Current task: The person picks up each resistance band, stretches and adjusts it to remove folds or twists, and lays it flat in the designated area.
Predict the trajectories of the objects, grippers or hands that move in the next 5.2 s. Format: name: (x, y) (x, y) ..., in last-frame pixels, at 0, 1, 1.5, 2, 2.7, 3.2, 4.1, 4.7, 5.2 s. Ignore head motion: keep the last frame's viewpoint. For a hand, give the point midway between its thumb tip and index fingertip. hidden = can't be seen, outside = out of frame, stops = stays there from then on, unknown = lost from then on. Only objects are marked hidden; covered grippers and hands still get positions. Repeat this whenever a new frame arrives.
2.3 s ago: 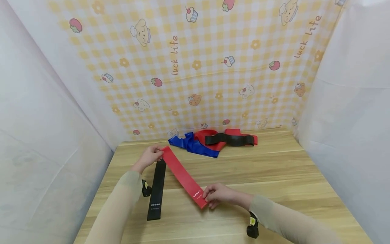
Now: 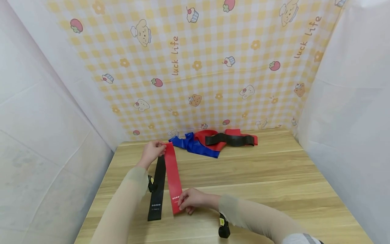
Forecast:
red resistance band: (174, 178) (174, 180) (175, 182) (174, 181) (175, 183) (175, 186) (175, 185) (177, 182) (177, 182)
left hand: (162, 146) (167, 148) (169, 151) (169, 153) (170, 156) (172, 159) (172, 158) (173, 159) (180, 154)
right hand: (176, 210) (170, 214) (169, 215) (168, 215) (169, 216) (170, 217) (183, 202) (201, 172) (217, 158)

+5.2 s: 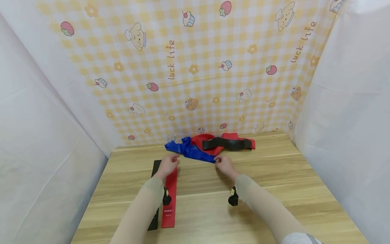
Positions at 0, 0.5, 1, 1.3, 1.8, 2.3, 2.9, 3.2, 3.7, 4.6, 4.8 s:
blue resistance band: (195, 153) (195, 153) (196, 153) (195, 153) (195, 153) (194, 151) (197, 149) (199, 148) (201, 158) (203, 173) (201, 176)
left hand: (176, 159) (182, 158) (186, 156) (187, 155) (184, 154) (179, 146) (173, 153) (176, 156) (177, 165) (170, 184) (170, 185)
right hand: (214, 163) (214, 163) (214, 162) (214, 162) (213, 163) (212, 158) (215, 144) (217, 138) (219, 139) (230, 157) (231, 163)

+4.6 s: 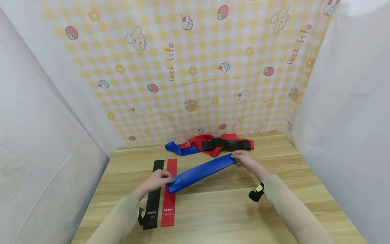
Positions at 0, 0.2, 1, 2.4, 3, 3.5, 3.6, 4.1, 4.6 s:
blue resistance band: (201, 172) (200, 175) (203, 183) (206, 190) (206, 191) (212, 185) stops
left hand: (169, 183) (170, 183) (177, 188) (180, 200) stops
right hand: (229, 157) (229, 162) (231, 172) (231, 175) (221, 172) (188, 196) (188, 199) stops

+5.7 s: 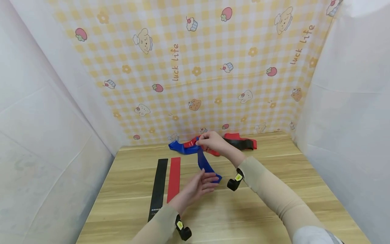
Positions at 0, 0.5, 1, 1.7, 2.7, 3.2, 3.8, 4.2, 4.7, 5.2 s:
blue resistance band: (205, 165) (200, 157) (202, 158) (194, 168) (193, 172) (193, 175) (193, 176) (191, 174) (191, 171) (190, 171)
left hand: (208, 173) (194, 158) (182, 155) (171, 156) (164, 150) (164, 155) (163, 154) (160, 153) stops
right hand: (196, 145) (202, 141) (218, 155) (224, 177) (219, 182) (221, 192) (218, 196) (218, 192) (219, 186) (219, 181)

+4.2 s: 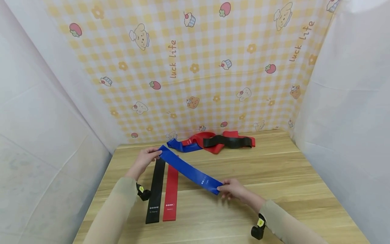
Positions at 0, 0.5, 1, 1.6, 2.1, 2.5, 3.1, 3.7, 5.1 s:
left hand: (158, 151) (156, 151) (155, 152) (155, 155) (156, 155) (159, 153) (162, 150) (164, 149) (171, 145)
right hand: (216, 190) (218, 184) (217, 179) (215, 187) (212, 191) (211, 196) (206, 207) (203, 210) (192, 211)

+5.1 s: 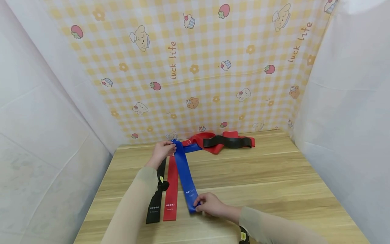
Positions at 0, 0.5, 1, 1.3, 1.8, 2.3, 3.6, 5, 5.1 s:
blue resistance band: (185, 177) (184, 178) (184, 179) (185, 179) (185, 180) (185, 183) (186, 184) (186, 188) (186, 188)
left hand: (172, 145) (173, 145) (176, 146) (178, 146) (180, 147) (180, 151) (183, 153) (184, 162) (184, 162)
right hand: (192, 211) (188, 213) (186, 214) (184, 215) (183, 217) (182, 219) stops

